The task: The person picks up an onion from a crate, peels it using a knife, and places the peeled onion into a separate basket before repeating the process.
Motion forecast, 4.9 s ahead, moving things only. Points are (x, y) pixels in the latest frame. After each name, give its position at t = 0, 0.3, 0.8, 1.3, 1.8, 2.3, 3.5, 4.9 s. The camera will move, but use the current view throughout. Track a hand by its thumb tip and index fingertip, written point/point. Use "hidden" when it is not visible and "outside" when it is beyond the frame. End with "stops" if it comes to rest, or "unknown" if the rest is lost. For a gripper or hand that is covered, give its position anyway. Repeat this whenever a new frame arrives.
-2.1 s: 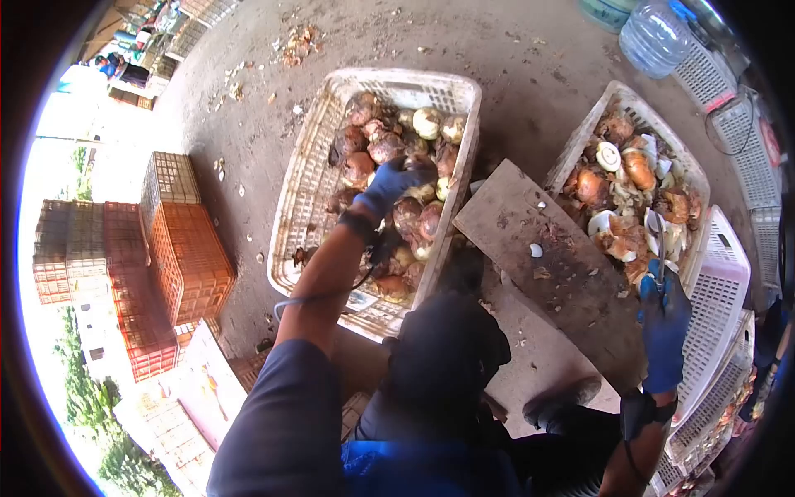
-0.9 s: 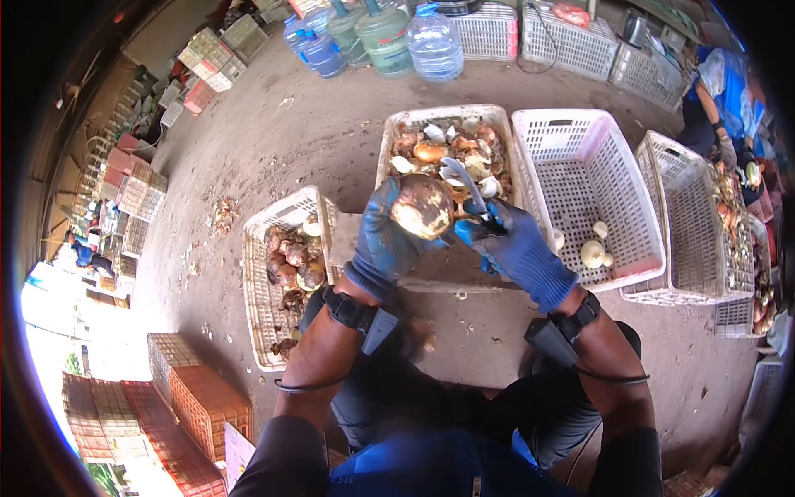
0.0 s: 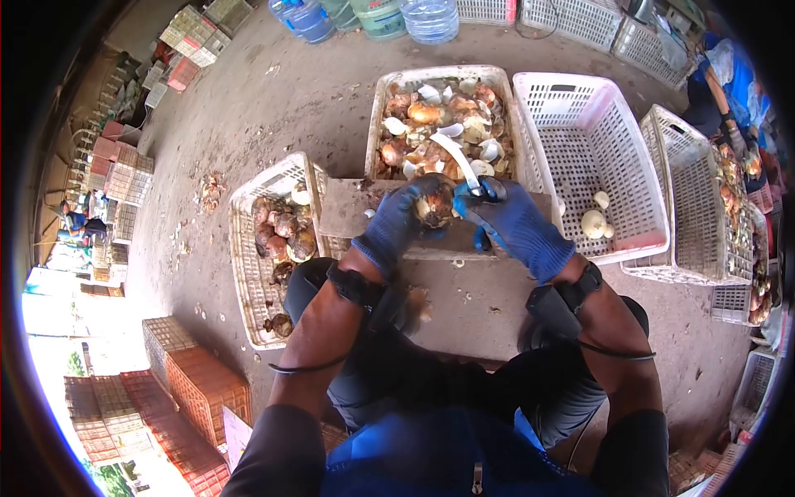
onion: (434, 204) (410, 186) (409, 187) (414, 194) (420, 202) (427, 218) (439, 222) (405, 160)
curved knife: (473, 185) (480, 211) (468, 218) (462, 228) (464, 237) (476, 239) (482, 246) (454, 212)
left hand: (428, 186)/(441, 180) (392, 165)/(411, 160) (394, 161)/(411, 157) (403, 175)/(415, 166) (410, 175)/(427, 174) (432, 206)/(449, 196) (437, 196)/(450, 196) (370, 131)/(407, 120)
right hand: (462, 206)/(459, 202) (479, 230)/(483, 223) (463, 235)/(477, 231) (454, 244)/(473, 239) (454, 254)/(473, 254) (478, 255)/(492, 239) (481, 263)/(491, 248) (442, 222)/(438, 231)

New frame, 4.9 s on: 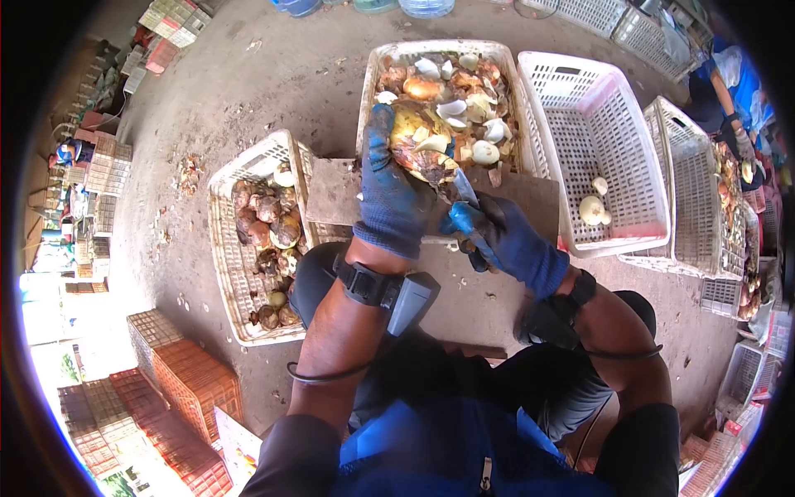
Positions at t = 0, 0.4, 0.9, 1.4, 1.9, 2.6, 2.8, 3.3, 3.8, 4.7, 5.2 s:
onion: (420, 142) (425, 142) (395, 134) (407, 161) (441, 198) (446, 198) (447, 198) (445, 200) (437, 192) (396, 156) (429, 165)
curved knife: (471, 203) (490, 158) (458, 167) (510, 136) (521, 107) (481, 214) (478, 216) (472, 216) (479, 225) (489, 136) (483, 152)
left hand: (378, 105)/(422, 94) (395, 110)/(436, 95) (431, 127)/(405, 114) (434, 181)/(394, 143) (458, 228)/(436, 175) (467, 231)/(420, 180) (467, 230)/(422, 180) (467, 231)/(422, 182) (457, 217)/(418, 184) (375, 148)/(403, 126) (397, 152)/(442, 134)
right hand: (458, 214)/(451, 223) (455, 186)/(472, 155) (436, 192)/(459, 166) (486, 166)/(504, 161) (502, 120)/(514, 119) (478, 229)/(491, 226) (472, 231)/(485, 231) (465, 226)/(474, 230) (476, 243)/(481, 241) (472, 160)/(470, 160) (457, 188)/(465, 160)

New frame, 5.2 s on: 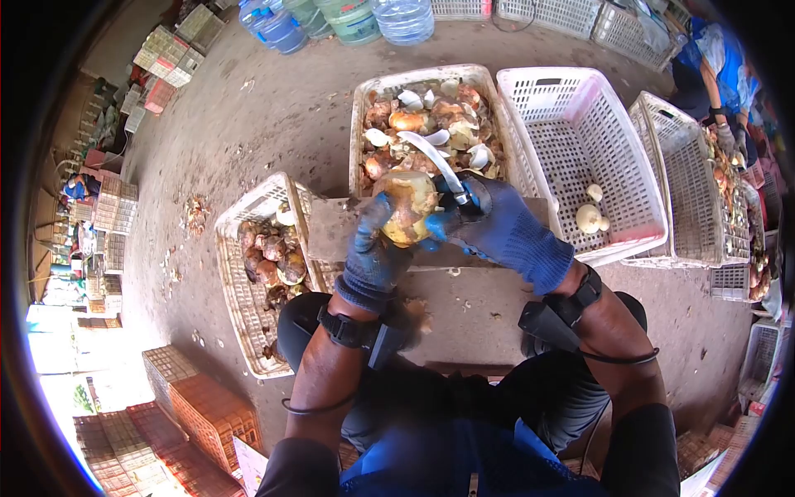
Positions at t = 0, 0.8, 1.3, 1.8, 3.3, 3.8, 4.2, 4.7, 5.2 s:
onion: (405, 206) (386, 194) (370, 187) (368, 186) (401, 205) (405, 212) (401, 207) (401, 202) (379, 190)
curved knife: (456, 188) (443, 206) (428, 230) (425, 229) (445, 199) (457, 177) (466, 161) (444, 201) (449, 185)
left hand: (372, 200)/(416, 174) (360, 186)/(392, 158) (329, 175)/(377, 155) (332, 176)/(377, 157) (385, 193)/(407, 172) (374, 198)/(417, 184) (372, 196)/(412, 178) (406, 202)/(408, 179) (378, 197)/(376, 162)
right hand: (433, 225)/(440, 196) (433, 230)/(439, 224) (414, 259)/(426, 245) (410, 253)/(428, 246) (420, 232)/(438, 201) (444, 205)/(447, 194) (442, 185)/(451, 171) (427, 221)/(439, 189) (428, 198)/(426, 212)

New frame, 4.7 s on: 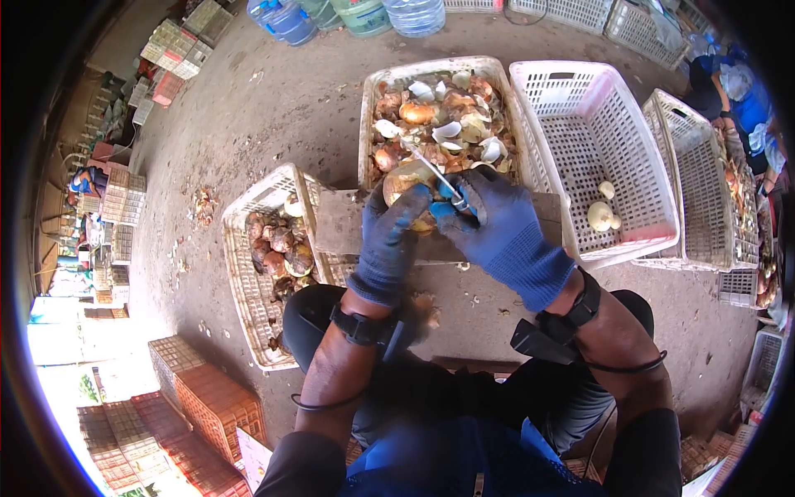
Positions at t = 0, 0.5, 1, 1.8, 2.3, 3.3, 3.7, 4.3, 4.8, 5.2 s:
onion: (411, 195) (388, 182) (423, 172) (413, 200) (415, 203) (417, 194) (401, 191) (402, 198) (407, 201) (388, 192)
curved knife: (456, 195) (461, 178) (474, 168) (456, 180) (459, 179) (474, 167) (487, 151) (481, 151) (477, 159) (505, 132)
large white onion peel: hidden hidden hidden hidden hidden (451, 178) (449, 182) (444, 189) (442, 196) (450, 170)
left hand: (417, 195)/(419, 171) (387, 190)/(386, 153) (425, 195)/(400, 137) (423, 201)/(415, 175) (425, 200)/(416, 177) (446, 208)/(412, 170) (388, 188)/(401, 169) (406, 182)/(410, 175) (426, 193)/(418, 186) (389, 185)/(391, 172)
right hand: (438, 215)/(450, 182) (439, 191)/(436, 206) (450, 188)/(447, 193) (437, 215)/(445, 206) (442, 218)/(446, 207) (454, 192)/(457, 184) (463, 174)/(467, 151) (460, 179)/(463, 169) (458, 183)/(459, 174) (481, 155)/(483, 148)

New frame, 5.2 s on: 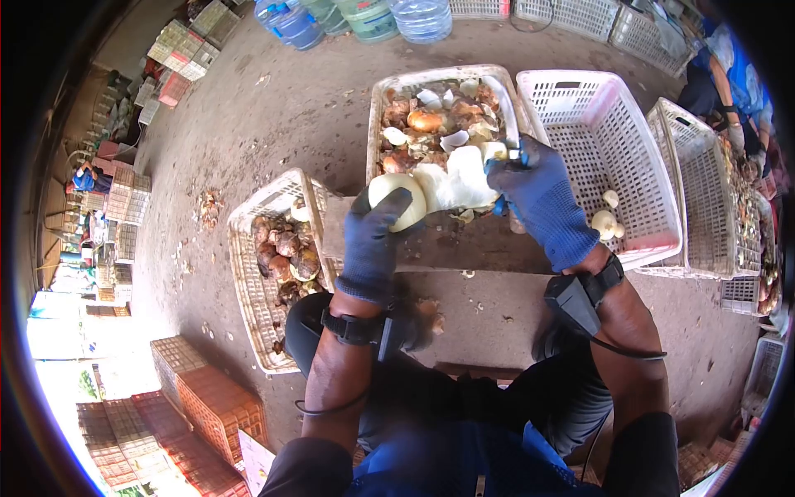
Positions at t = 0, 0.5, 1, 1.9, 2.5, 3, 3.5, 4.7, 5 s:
onion: (397, 201) (391, 203) (413, 213) (399, 217) (361, 226) (363, 197) (418, 203) (387, 189) (391, 190)
curved knife: (513, 144) (539, 98) (487, 93) (441, 225) (468, 178) (499, 188) (512, 189) (442, 225) (440, 217)
large white onion peel: (457, 179) (482, 120) (435, 119) stops
left hand: (399, 194)/(400, 181) (348, 201)/(375, 167) (345, 204)/(381, 168) (347, 205)/(410, 170) (301, 221)/(369, 179) (323, 189)/(424, 143) (392, 181)/(459, 173) (341, 179)/(402, 158) (342, 182)/(402, 160)
right hand: (490, 166)/(491, 159) (505, 117)/(508, 106) (465, 108)/(476, 100) (459, 246)/(451, 200) (470, 207)/(479, 171) (490, 204)/(509, 192) (490, 218)/(488, 198) (451, 250)/(455, 205) (450, 236)/(456, 201)

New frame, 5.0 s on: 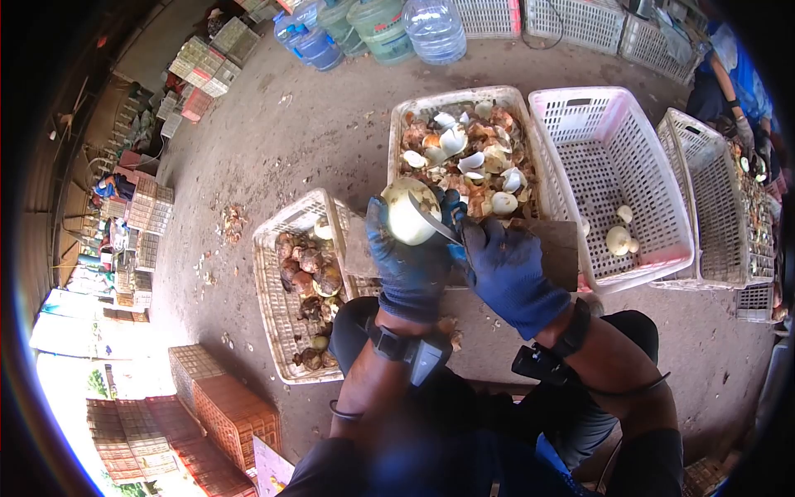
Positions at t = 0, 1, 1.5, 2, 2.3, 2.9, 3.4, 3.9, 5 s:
onion: (411, 210) (400, 215) (409, 218) (392, 217) (392, 166) (601, 244) stops
curved knife: (455, 237) (449, 241) (457, 227) (490, 200) (500, 203) (520, 209) (537, 214) (506, 219) (537, 202)
left hand: (364, 205)/(419, 185) (355, 222)/(403, 186) (384, 214)/(414, 185) (370, 212)/(436, 182) (455, 141)/(492, 139) (577, 174)/(574, 157) (468, 197)/(469, 168) (449, 201)/(495, 195) (413, 185)/(434, 177)
right hand: (464, 255)/(469, 222) (456, 257)/(460, 228) (470, 238)/(474, 226) (488, 222)/(500, 209) (508, 244)/(505, 239) (538, 251)/(537, 245) (530, 237)/(531, 244) (501, 242)/(488, 246) (529, 216)/(509, 220)

